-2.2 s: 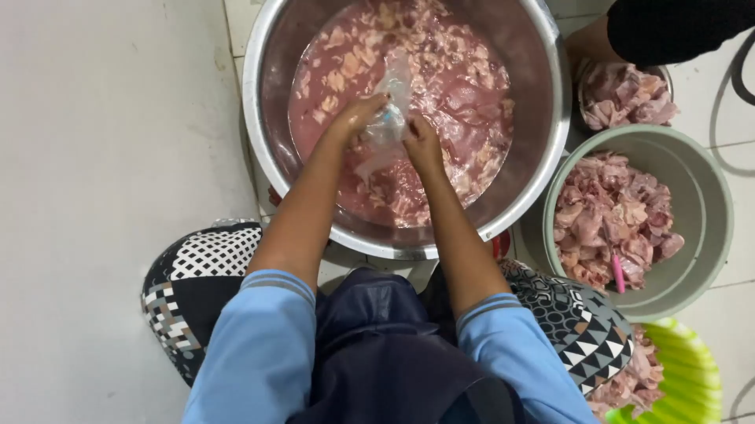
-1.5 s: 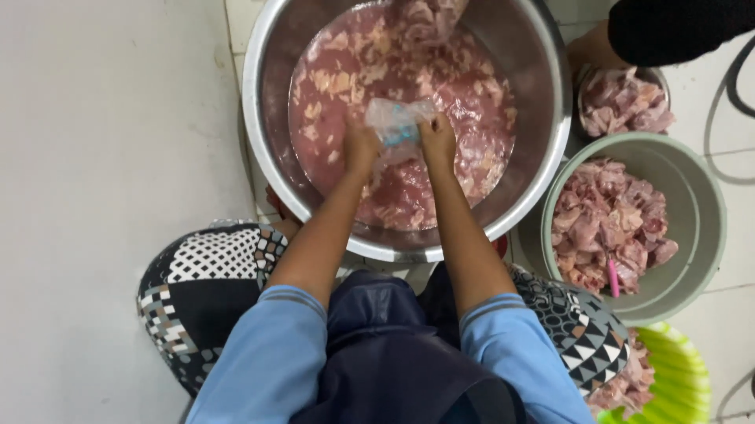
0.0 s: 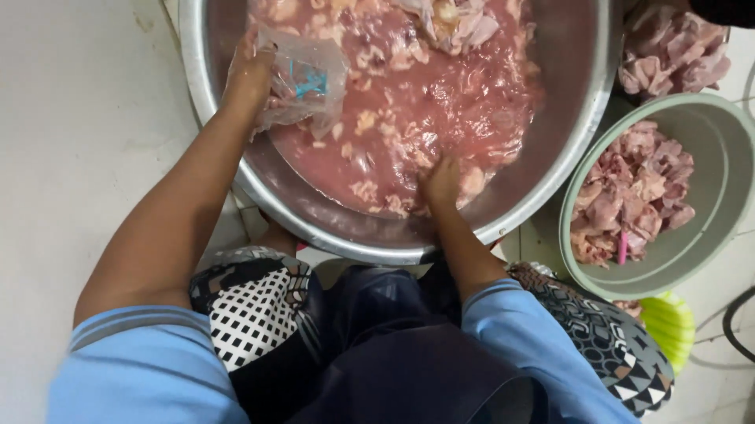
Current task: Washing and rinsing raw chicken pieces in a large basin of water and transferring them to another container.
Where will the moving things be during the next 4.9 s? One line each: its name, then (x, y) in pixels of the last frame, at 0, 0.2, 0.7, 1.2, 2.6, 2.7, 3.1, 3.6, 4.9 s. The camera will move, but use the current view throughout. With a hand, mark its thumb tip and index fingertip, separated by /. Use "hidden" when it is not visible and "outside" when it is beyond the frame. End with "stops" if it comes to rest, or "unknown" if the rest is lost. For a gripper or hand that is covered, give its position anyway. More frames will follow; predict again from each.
clear plastic bag with blue print: (303, 80) (307, 82) (303, 81) (221, 18) (287, 86) (292, 89) (295, 102) (309, 100) (293, 100)
handful of chicken scraps: hidden hidden hidden hidden (337, 207) (344, 199) (306, 92) hidden hidden
left hand: (268, 54)/(257, 26) (271, 58)/(262, 23) (261, 40)/(255, 19) outside (264, 40)/(248, 23) (272, 43)/(253, 24) (277, 55)/(288, 40) (272, 62)/(288, 56) (254, 56)/(270, 70)
right hand: (421, 175)/(444, 149) (420, 179)/(437, 169) (371, 214)/(377, 211) (367, 6)/(368, 8) (331, 218)/(326, 205) (340, 207)/(330, 197) (304, 86)/(300, 86) (337, 76)/(328, 74) (491, 88)/(517, 63)

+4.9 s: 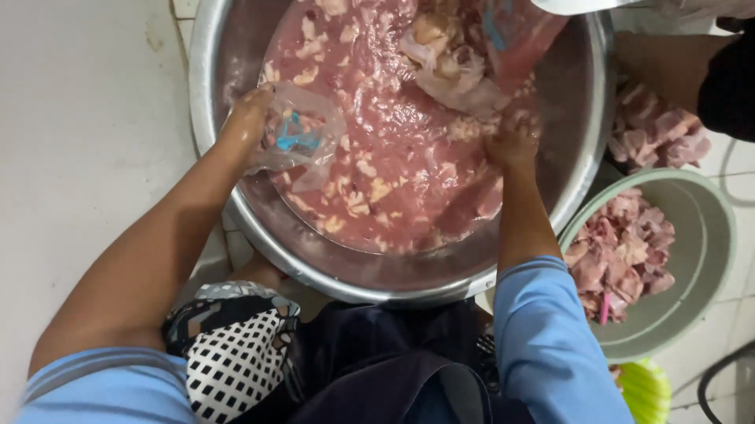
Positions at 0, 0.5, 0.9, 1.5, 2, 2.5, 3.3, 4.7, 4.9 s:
clear plastic bag with blue print: (298, 134) (315, 137) (317, 136) (313, 138) (286, 123) (284, 118) (297, 124) (258, 103) (257, 104)
handful of chicken scraps: hidden hidden (384, 239) (325, 177) hidden hidden hidden hidden hidden
left hand: (264, 88)/(278, 102) (290, 95)/(302, 85) (290, 99)/(305, 97) (293, 99)/(308, 100) (273, 84)/(282, 76) (250, 70)/(268, 70) (269, 81)/(280, 65) (240, 79)/(239, 55) (240, 79)/(241, 57)
right hand: (484, 136)/(509, 116) (459, 214)/(458, 215) (378, 254)/(382, 238) (333, 191)/(322, 182) (283, 108)/(275, 101) (329, 183)/(335, 148) (362, 171)/(360, 167) outside outside

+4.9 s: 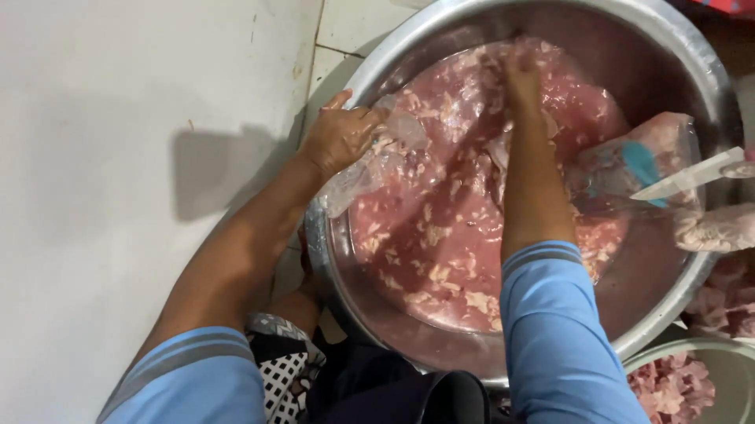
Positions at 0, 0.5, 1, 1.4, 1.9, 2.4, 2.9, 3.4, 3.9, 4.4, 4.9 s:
clear plastic bag with blue print: (377, 153) (394, 166) (411, 217) (424, 280) (428, 309) (424, 308) (436, 299) (450, 285) (437, 277) (433, 274) (429, 275)
left hand: (372, 126)/(384, 110) (402, 123)/(404, 113) (436, 173)/(429, 160) (442, 248)/(443, 237) (439, 285)/(442, 273) (440, 282)/(435, 264) (446, 263)/(443, 252) (451, 251)/(448, 271) (435, 239)/(437, 237) (441, 236)/(441, 230) (435, 239)/(433, 226)
right hand: (511, 51)/(511, 52) (421, 172)/(420, 183) (420, 269)/(416, 263) (432, 266)/(428, 256) (441, 301)/(429, 289) (440, 288)/(442, 281) (531, 268)/(558, 259) (509, 246)/(517, 249) (483, 295)/(490, 282) (467, 314)/(472, 304) (441, 256)/(433, 233)

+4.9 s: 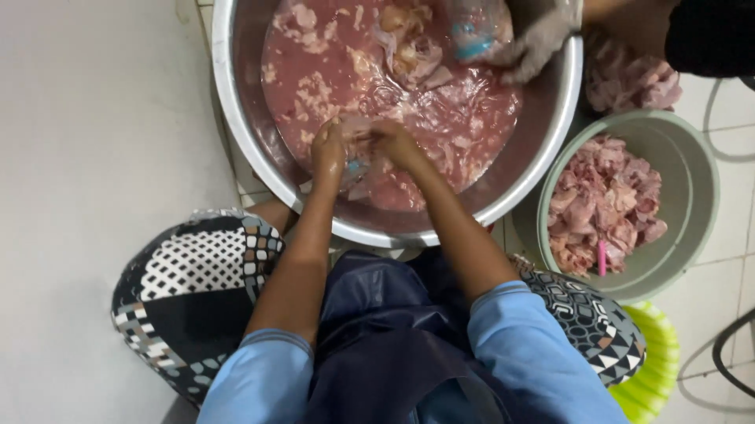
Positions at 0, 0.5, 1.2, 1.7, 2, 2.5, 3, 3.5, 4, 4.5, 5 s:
clear plastic bag with blue print: (357, 159) (347, 147) (352, 143) (359, 155) (363, 166) (361, 167) (364, 145) (374, 152) (389, 170) (387, 169) (368, 185)
left hand: (339, 121)/(343, 119) (331, 104)/(331, 103) (334, 91)/(335, 89) (341, 106)/(342, 103) (344, 105)/(352, 106) (341, 110)/(344, 108) (337, 103)/(352, 108) (353, 108)/(363, 106) (369, 122)/(380, 118) (370, 137)/(384, 126) (354, 131)/(362, 127)
right hand: (371, 148)/(357, 133) (404, 143)/(404, 137) (378, 129)/(366, 122) (379, 141)/(377, 133) (359, 147)/(352, 133) (376, 154)/(377, 153) (372, 166)/(369, 147) (396, 140)/(387, 136) (409, 126)/(399, 123) (408, 144)/(406, 138) (371, 159)/(357, 153)

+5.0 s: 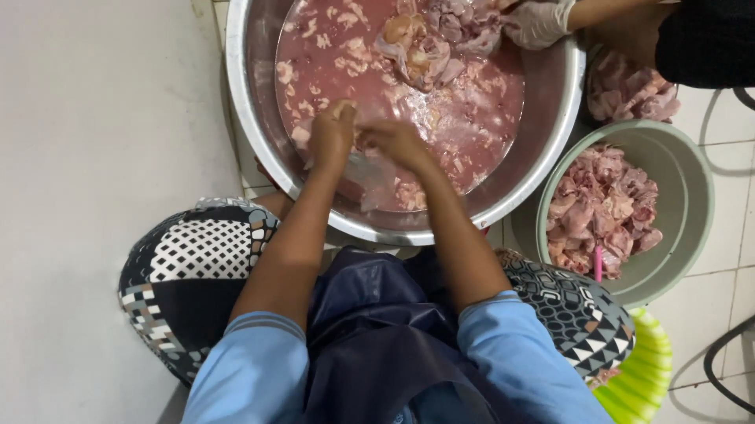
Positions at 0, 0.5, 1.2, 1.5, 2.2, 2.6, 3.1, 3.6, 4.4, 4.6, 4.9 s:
clear plastic bag with blue print: (366, 163) (342, 117) (350, 123) (356, 130) (359, 164) (362, 152) (360, 151) (361, 148) (369, 131) (371, 126) (368, 124)
left hand: (352, 110)/(360, 107) (318, 85)/(322, 77) (320, 85)/(324, 77) (328, 91)/(334, 83) (347, 105)/(350, 101) (341, 111)/(344, 105) (340, 109)/(347, 110) (342, 107)/(347, 101) (350, 96)/(356, 95) (348, 94)/(356, 94) (346, 92)/(351, 92)
right hand: (369, 139)/(356, 133) (414, 114)/(418, 111) (380, 197)/(380, 190) (373, 207)/(376, 205) (345, 135)/(347, 126) (453, 153)/(466, 139) (447, 173)/(450, 164) (405, 162)/(400, 161) (455, 110)/(497, 88) (442, 102)/(467, 94) (447, 99)/(452, 94)

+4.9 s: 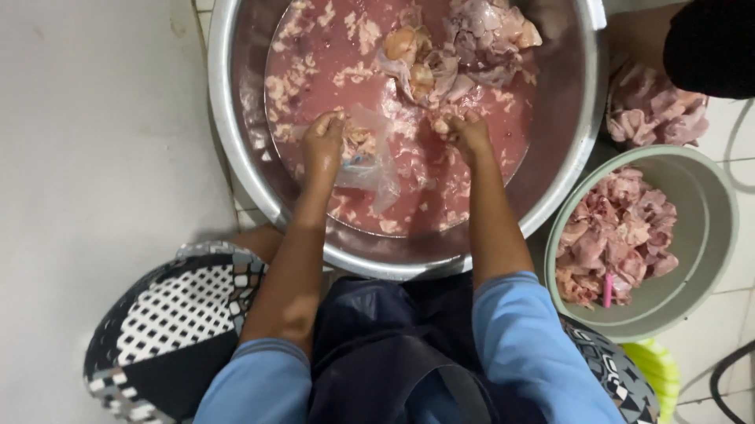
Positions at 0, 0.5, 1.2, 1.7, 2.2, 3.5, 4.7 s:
clear plastic bag with blue print: (366, 155) (358, 183) (357, 160) (365, 170) (355, 181) (357, 170) (305, 219)
left hand: (342, 120)/(348, 119) (346, 130)/(352, 127) (335, 121)/(340, 118) (338, 127)/(345, 124) (328, 141)/(336, 135) (343, 134)/(346, 132) (363, 173)/(367, 177)
right hand: (450, 116)/(454, 110) (345, 169)/(339, 144) (401, 134)/(398, 127) (390, 145)/(381, 128) (455, 190)/(439, 195) (366, 184)/(367, 173) (309, 41)/(303, 37)

